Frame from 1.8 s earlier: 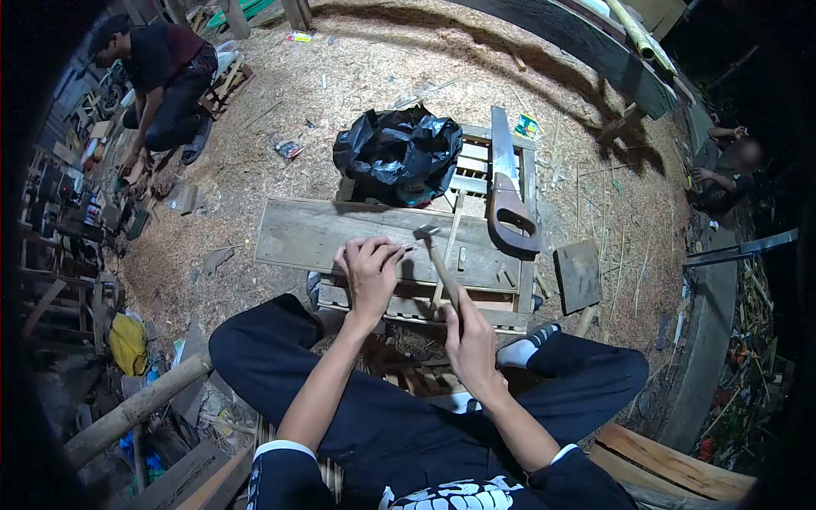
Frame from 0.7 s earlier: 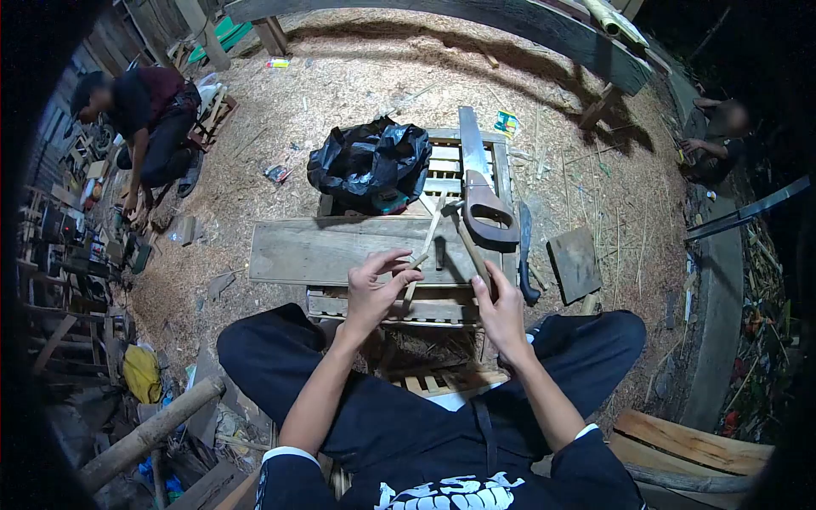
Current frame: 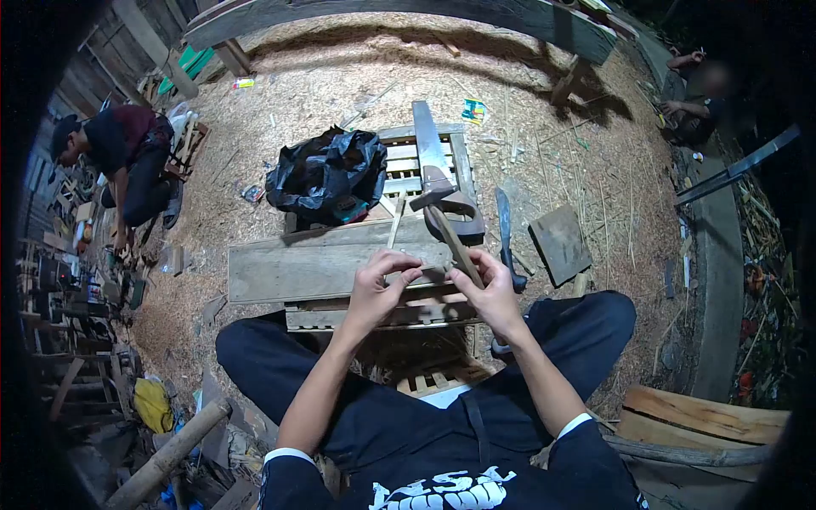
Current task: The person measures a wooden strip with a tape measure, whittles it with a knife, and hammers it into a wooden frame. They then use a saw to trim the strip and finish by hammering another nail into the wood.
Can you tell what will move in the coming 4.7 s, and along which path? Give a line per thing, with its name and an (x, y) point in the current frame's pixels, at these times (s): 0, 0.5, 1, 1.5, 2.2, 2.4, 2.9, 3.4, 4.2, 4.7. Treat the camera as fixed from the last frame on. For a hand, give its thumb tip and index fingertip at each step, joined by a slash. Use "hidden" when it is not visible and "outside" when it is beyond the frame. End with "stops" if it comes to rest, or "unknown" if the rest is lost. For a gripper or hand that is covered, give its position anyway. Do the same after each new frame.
wooden-handled hammer: (455, 245) (460, 243) (462, 241) (471, 239) (476, 242) (470, 247) (465, 254) stops
short wooden piece: (427, 269) (438, 275) (436, 273) (437, 270) (447, 272) (445, 270) stops
left hand: (413, 269)/(415, 261) (424, 277)/(427, 268) (426, 269)/(426, 263) (433, 279)/(435, 257) (434, 282)/(442, 261) (435, 276)/(439, 251) (438, 274)/(437, 259) (439, 282)/(440, 260) (442, 280)/(437, 258) (442, 277)/(434, 251)

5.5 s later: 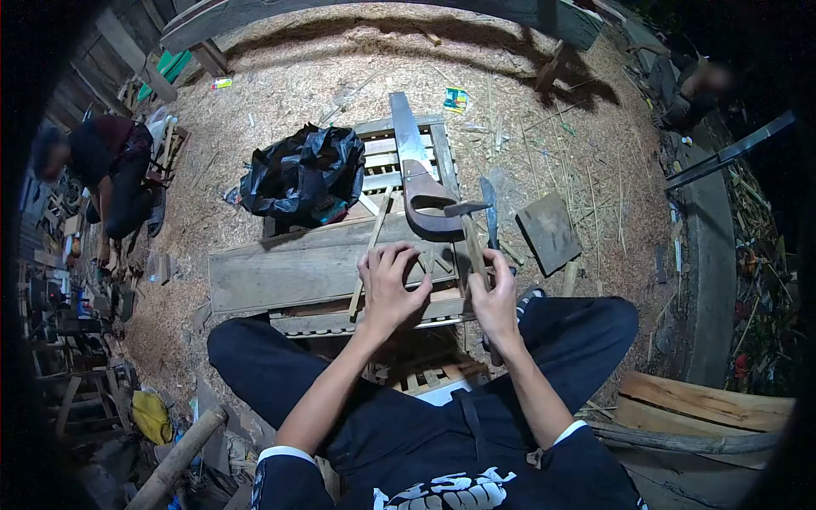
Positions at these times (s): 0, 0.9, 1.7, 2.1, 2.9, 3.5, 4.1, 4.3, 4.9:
wooden-handled hammer: (476, 255) (461, 287) (462, 287) (457, 289) (457, 290) (461, 287) (466, 284) (457, 288) (456, 285)
right hand: (471, 266)/(478, 247) (459, 297)/(463, 271) (462, 297)/(468, 276) (458, 300)/(462, 278) (456, 300)/(459, 274) (462, 301)/(467, 271) (460, 301)/(463, 272) stops

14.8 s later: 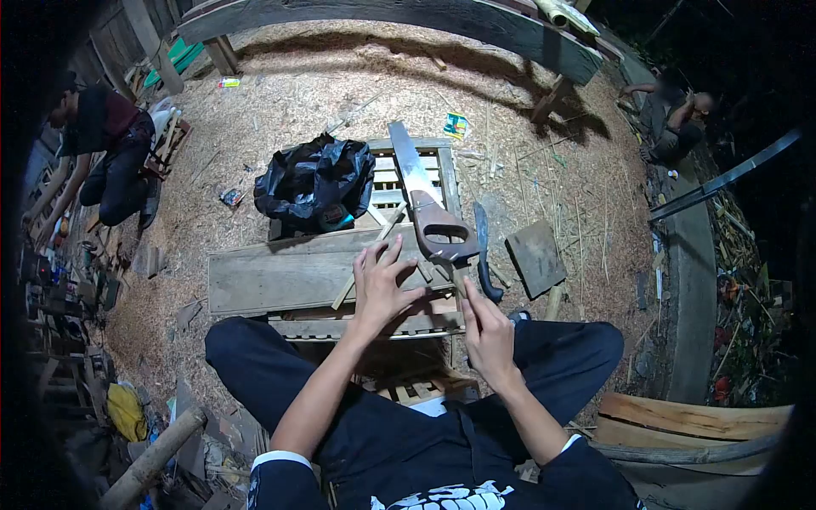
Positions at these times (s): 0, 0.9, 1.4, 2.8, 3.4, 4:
wooden-handled hammer: (462, 288) (477, 245) (458, 247) (476, 313) (478, 319) (488, 312)
left hand: (419, 289)/(411, 259) (420, 295)/(406, 239) (404, 298)/(409, 230) (444, 309)/(442, 254) stops
right hand: (464, 302)/(465, 275) (456, 255)/(476, 230) (444, 252)/(457, 230) (479, 316)/(482, 297) (479, 330)/(479, 306) (485, 321)/(489, 295)

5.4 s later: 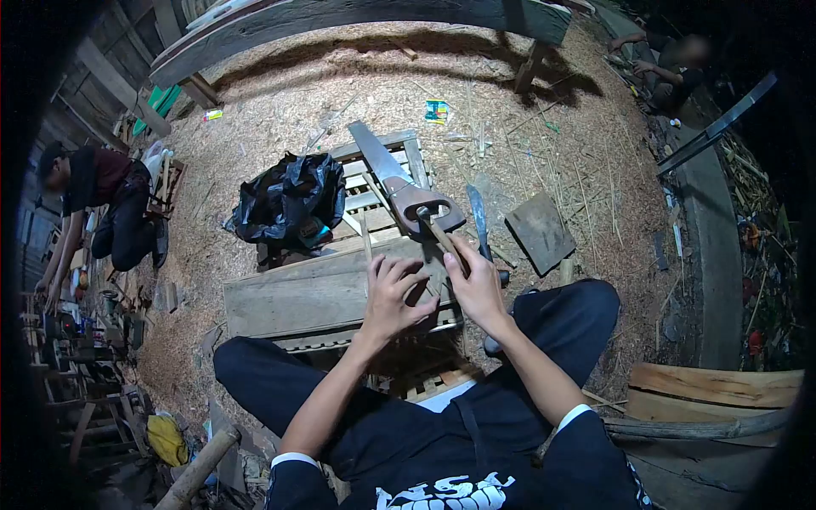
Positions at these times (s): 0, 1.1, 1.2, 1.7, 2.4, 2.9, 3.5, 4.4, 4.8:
wooden-handled hammer: (447, 246) (456, 245) (451, 245) (393, 255) (367, 242) stops
long thin wooden strip: (369, 250) (369, 250) (369, 250) (345, 251) (325, 260) (326, 278) stops
left hand: (432, 298)/(427, 272) (427, 297)/(424, 272) (422, 293)/(418, 267) (355, 269)/(354, 259) (332, 267)/(328, 257) (391, 309)/(402, 286) (422, 316)/(425, 265) stops
right hand: (448, 251)/(450, 231) (458, 250)/(461, 231) (454, 254)/(457, 231) (413, 278)/(408, 233) (384, 276)/(383, 248) (439, 296)/(449, 270) (447, 286)/(448, 269) (444, 293)/(444, 264) (440, 295)/(441, 265)

